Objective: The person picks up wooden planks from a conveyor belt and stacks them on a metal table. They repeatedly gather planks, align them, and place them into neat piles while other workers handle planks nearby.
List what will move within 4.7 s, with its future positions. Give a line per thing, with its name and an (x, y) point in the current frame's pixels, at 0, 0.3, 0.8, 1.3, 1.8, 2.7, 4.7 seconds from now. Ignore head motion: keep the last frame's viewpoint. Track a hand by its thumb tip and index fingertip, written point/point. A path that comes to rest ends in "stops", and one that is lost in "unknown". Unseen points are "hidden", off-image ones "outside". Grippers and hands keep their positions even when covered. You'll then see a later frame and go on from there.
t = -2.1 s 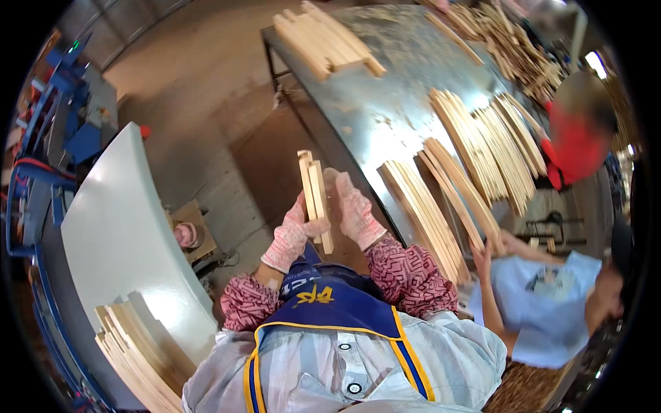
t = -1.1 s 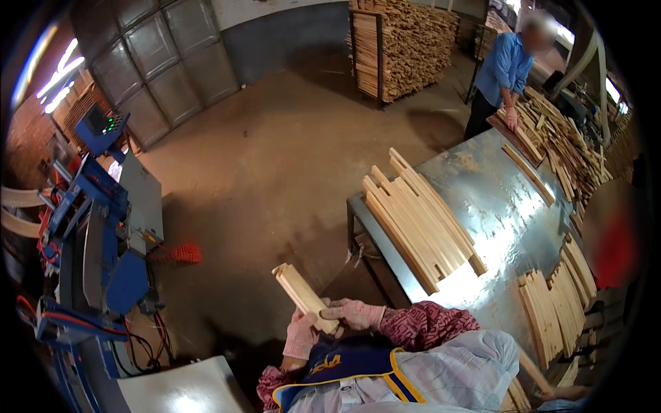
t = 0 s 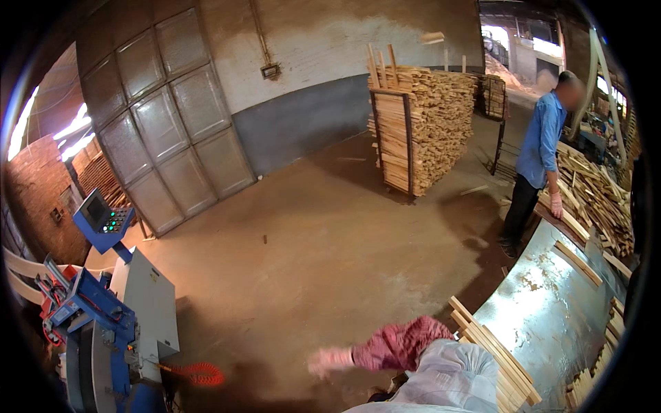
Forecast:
left hand: outside/(330, 407) outside outside unknown
right hand: (316, 366)/(317, 365) outside outside unknown

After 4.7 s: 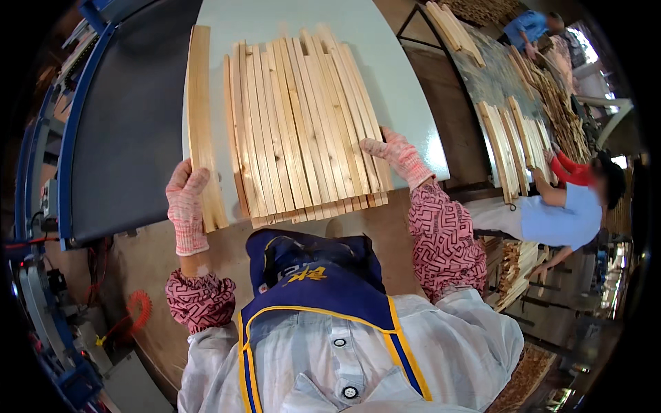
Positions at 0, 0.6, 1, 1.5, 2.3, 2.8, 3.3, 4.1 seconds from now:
single wooden plank: (362, 114) (336, 101) (303, 90) (207, 137) (200, 146) (200, 146) (200, 146) hidden
pair of wooden planks: hidden (356, 94) (366, 72) (351, 109) (350, 110) (347, 115) (345, 118) (342, 112)
single wooden plank: hidden hidden hidden hidden hidden (273, 120) (272, 116) (195, 133)
bundle of uneven wooden planks: (299, 124) (299, 124) (299, 124) (299, 124) (285, 126) (299, 127) (300, 125) (273, 130)
left hand: (204, 168)/(202, 155) (363, 158)/(314, 117) (330, 170)/(276, 116) (213, 203)/(190, 178) (310, 215)/(306, 188) (292, 215)/(294, 192) (284, 163)/(256, 136) (206, 201)/(187, 170)
right hand: (363, 143)/(372, 131) (362, 136)/(355, 127) (367, 129)/(372, 110) (347, 146)/(371, 127) (351, 138)/(369, 140) (340, 137)/(359, 138) (337, 139)/(352, 137) (341, 139)/(358, 128)

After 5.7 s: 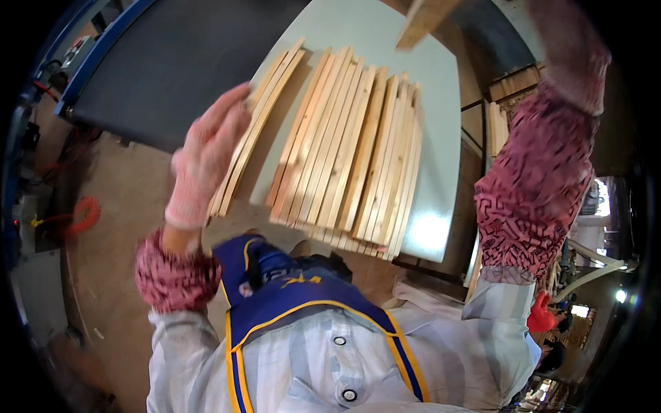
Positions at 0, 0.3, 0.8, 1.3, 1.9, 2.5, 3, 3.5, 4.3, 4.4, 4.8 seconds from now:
single wooden plank: (426, 19) (295, 89) (220, 123) (228, 115) (261, 81) (261, 81) (261, 81) (261, 81) (214, 110) (223, 114) hidden
bundle of uneven wooden planks: (349, 145) (349, 145) (349, 145) (349, 145) (362, 147) (383, 132) (424, 128) (358, 173) (355, 171) (355, 171) (368, 175)
left hand: (244, 120)/(249, 91) (306, 110)/(305, 68) (229, 120)/(222, 115) (228, 122)/(223, 107) (314, 116)/(286, 99) (364, 96)/(323, 59) (364, 97)/(362, 49) (288, 156)/(288, 134) (229, 109)/(210, 97) (249, 114)/(224, 99) (284, 136)/(252, 99)
right hand: outside (241, 217)/(213, 186) (422, 189)/(424, 180) (392, 174)/(411, 174) (397, 158)/(405, 166) (407, 119)/(435, 126) (440, 137)/(464, 125) (406, 199)/(406, 169) (408, 186)/(413, 169) (410, 187)/(414, 170) (410, 188)/(417, 176)

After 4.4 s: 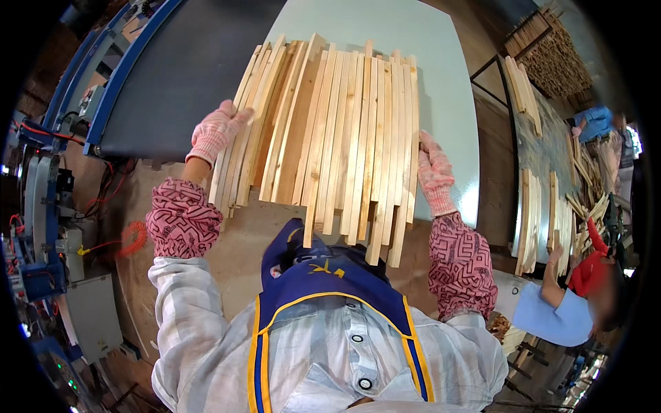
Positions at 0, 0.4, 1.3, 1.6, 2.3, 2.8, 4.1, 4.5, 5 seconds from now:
bundle of uneven wooden planks: (358, 145) (369, 146) (397, 150) (398, 150) (401, 156) (401, 156) (404, 152) (407, 155) (284, 97)
few wooden planks: hidden hidden hidden (401, 141) (267, 40) (264, 111) (295, 104) (295, 104) hidden
left hand: (251, 114)/(230, 107) (286, 126)/(253, 101) (330, 127)/(318, 82) (359, 129)/(361, 88) (285, 29)/(274, 21) (269, 110)/(247, 83) (306, 122)/(297, 104) (390, 153)/(351, 130) (267, 112)/(247, 92)
right hand: (421, 151)/(422, 133) (421, 152)/(430, 139) (377, 251)/(403, 219) (390, 233)/(415, 211) (506, 172)/(503, 159) (434, 160)/(449, 152) (443, 165)/(455, 155) (412, 150)/(427, 155) (298, 112)/(321, 104)

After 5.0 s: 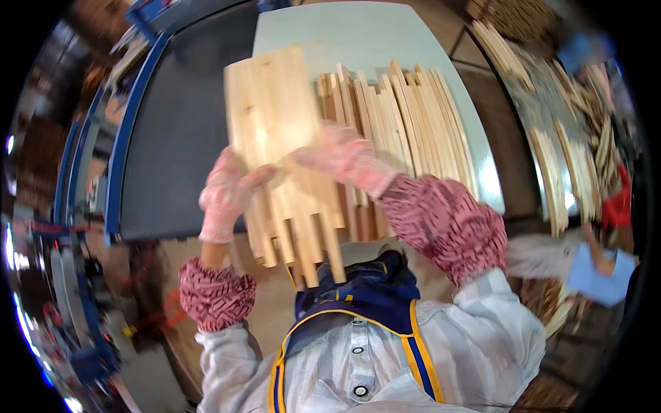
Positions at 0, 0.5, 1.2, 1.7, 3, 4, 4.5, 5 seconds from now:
bundle of uneven wooden planks: (281, 155) (180, 186) (168, 188) (142, 177) stops
single wooden plank: hidden hidden hidden hidden (441, 148) (461, 139) (287, 153) (286, 160)
single wooden plank: hidden hidden hidden hidden hidden (480, 197) (441, 140) (452, 137)
wide row of wooden planks: (413, 129) (413, 129) (413, 129) (413, 129) (404, 159) (397, 156) stops
left hand: (270, 168)/(247, 153) (177, 200)/(163, 193) (176, 243)/(156, 227) (153, 227)/(142, 218) (351, 160)/(330, 139) (448, 106)/(452, 98) (297, 155)/(273, 145) (295, 167)/(281, 135)
right hand: (297, 162)/(314, 146) (184, 197)/(201, 181) (178, 192)/(193, 176) (170, 190)/(182, 168) (443, 192)/(463, 165) (477, 180)/(461, 177) (436, 164)/(434, 165) (457, 157)/(444, 163)

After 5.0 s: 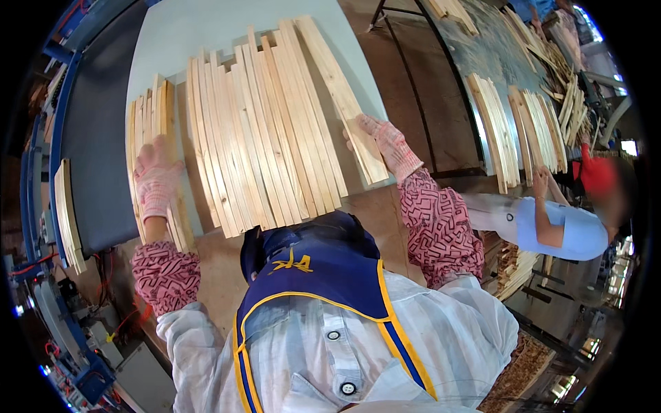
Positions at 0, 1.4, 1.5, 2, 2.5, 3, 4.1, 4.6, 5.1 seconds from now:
single wooden plank: (344, 95) (176, 149) (178, 150) (176, 162) (176, 162) hidden hidden hidden hidden
single wooden plank: hidden hidden hidden (252, 146) (248, 119) (184, 148) hidden hidden hidden
wide row of wooden planks: (263, 132) (263, 132) (263, 132) (263, 132) (263, 132) (263, 132) (251, 93) outside (293, 111)
left hand: (177, 165)/(158, 135) (186, 170)/(161, 142) (185, 172)/(162, 142) (301, 247)/(292, 223) (202, 141)/(253, 154) (196, 176)/(168, 148) (232, 96)/(176, 108) (216, 36)/(177, 31) (231, 148)/(227, 121)
right hand: (360, 118)/(348, 125) (345, 116)/(349, 102) (347, 118)/(351, 104) (359, 129)/(361, 116) (355, 130)/(355, 118) (356, 130)/(355, 118) (309, 59)/(334, 34) (331, 11)/outside (363, 105)/(352, 83)

